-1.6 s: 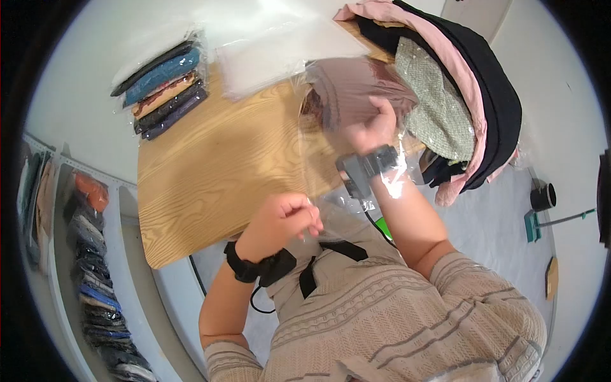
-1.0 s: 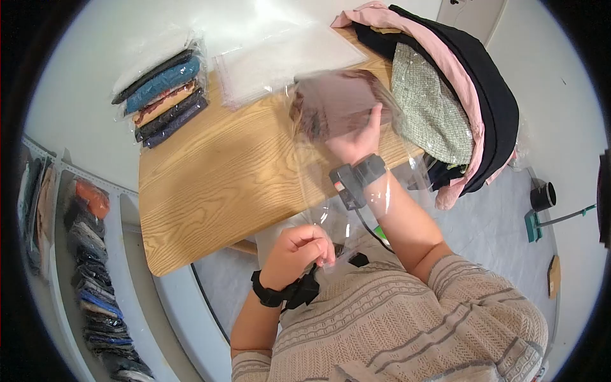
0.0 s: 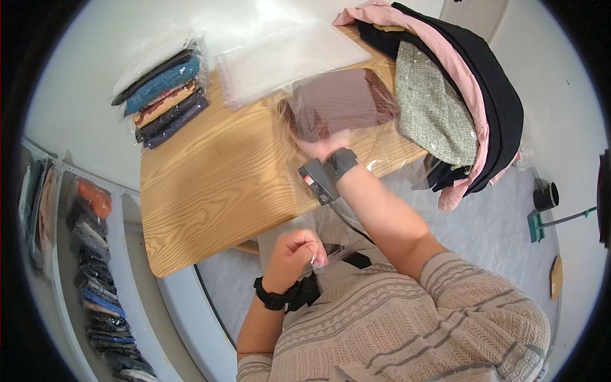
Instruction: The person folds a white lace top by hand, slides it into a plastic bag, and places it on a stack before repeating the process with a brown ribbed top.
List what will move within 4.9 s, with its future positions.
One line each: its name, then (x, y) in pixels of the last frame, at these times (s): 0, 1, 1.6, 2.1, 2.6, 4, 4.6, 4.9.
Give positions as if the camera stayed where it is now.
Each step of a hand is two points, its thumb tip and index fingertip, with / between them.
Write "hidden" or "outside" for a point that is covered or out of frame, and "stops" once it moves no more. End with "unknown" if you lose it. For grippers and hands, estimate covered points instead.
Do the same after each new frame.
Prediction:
brown ribbed top: (339, 103) (341, 103) (326, 110) (329, 108) (326, 104) (274, 127) stops
clear plastic bag: (347, 148) (347, 149) (343, 152) (344, 154) (336, 149) (291, 163) (294, 166) (296, 165)
left hand: (316, 245)/(315, 256) (302, 234)/(307, 245) (308, 254)/(313, 264) (311, 256)/(314, 267) (297, 238)/(303, 249) (225, 211)/(221, 196) (233, 224)/(237, 213) (231, 215)/(233, 206)
right hand: (337, 104)/(311, 93) (315, 133)/(307, 131) (330, 150)/(321, 153) (315, 123)/(311, 128) (309, 183)/(298, 180) (359, 127)/(350, 115) (366, 141)/(356, 137) (365, 133)/(357, 136)

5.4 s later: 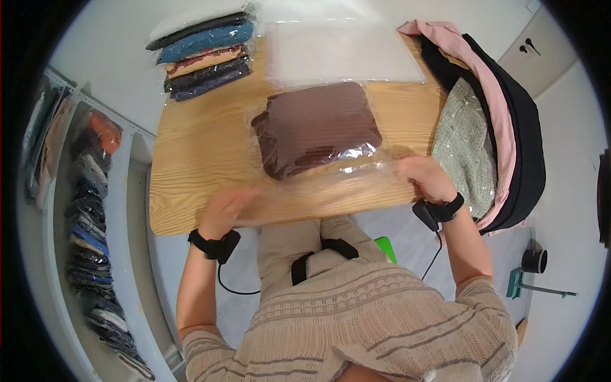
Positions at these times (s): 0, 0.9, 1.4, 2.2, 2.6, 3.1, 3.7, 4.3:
brown ribbed top: (317, 128) (313, 126) (301, 121) (313, 126) (315, 124) (314, 123) (316, 128) (319, 165)
clear plastic bag: (321, 148) (311, 128) (298, 124) (313, 129) (316, 128) (315, 128) (317, 131) (317, 167)
left hand: (250, 196)/(256, 194) (248, 147)/(252, 169) (236, 146)/(238, 157) (306, 148)/(318, 109) unknown
right hand: (400, 168)/(395, 171) (394, 143)/(391, 151) (333, 144)/(321, 115) (338, 126)/(329, 101) stops

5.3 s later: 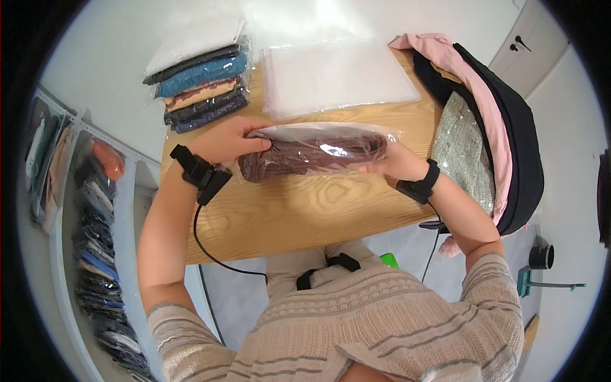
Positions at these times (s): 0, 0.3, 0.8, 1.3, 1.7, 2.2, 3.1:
brown ribbed top: (313, 155) (311, 143) (305, 129) (310, 168) (304, 170) (286, 162) (178, 36)
clear plastic bag: (315, 152) (308, 142) (301, 128) (308, 169) (302, 171) (284, 163) (179, 33)
left hand: (266, 144)/(273, 131) (244, 159)/(247, 129) (256, 155)/(258, 146) (259, 196)/(270, 189) (254, 198)/(266, 191) (224, 189)/(233, 181) (146, 62)/(152, 65)
right hand: (360, 170)/(353, 137) (360, 162)/(353, 137) (365, 153)/(357, 141) (370, 169)/(358, 167) (367, 171)/(353, 168) (355, 162)/(343, 161) (217, 25)/(218, 29)

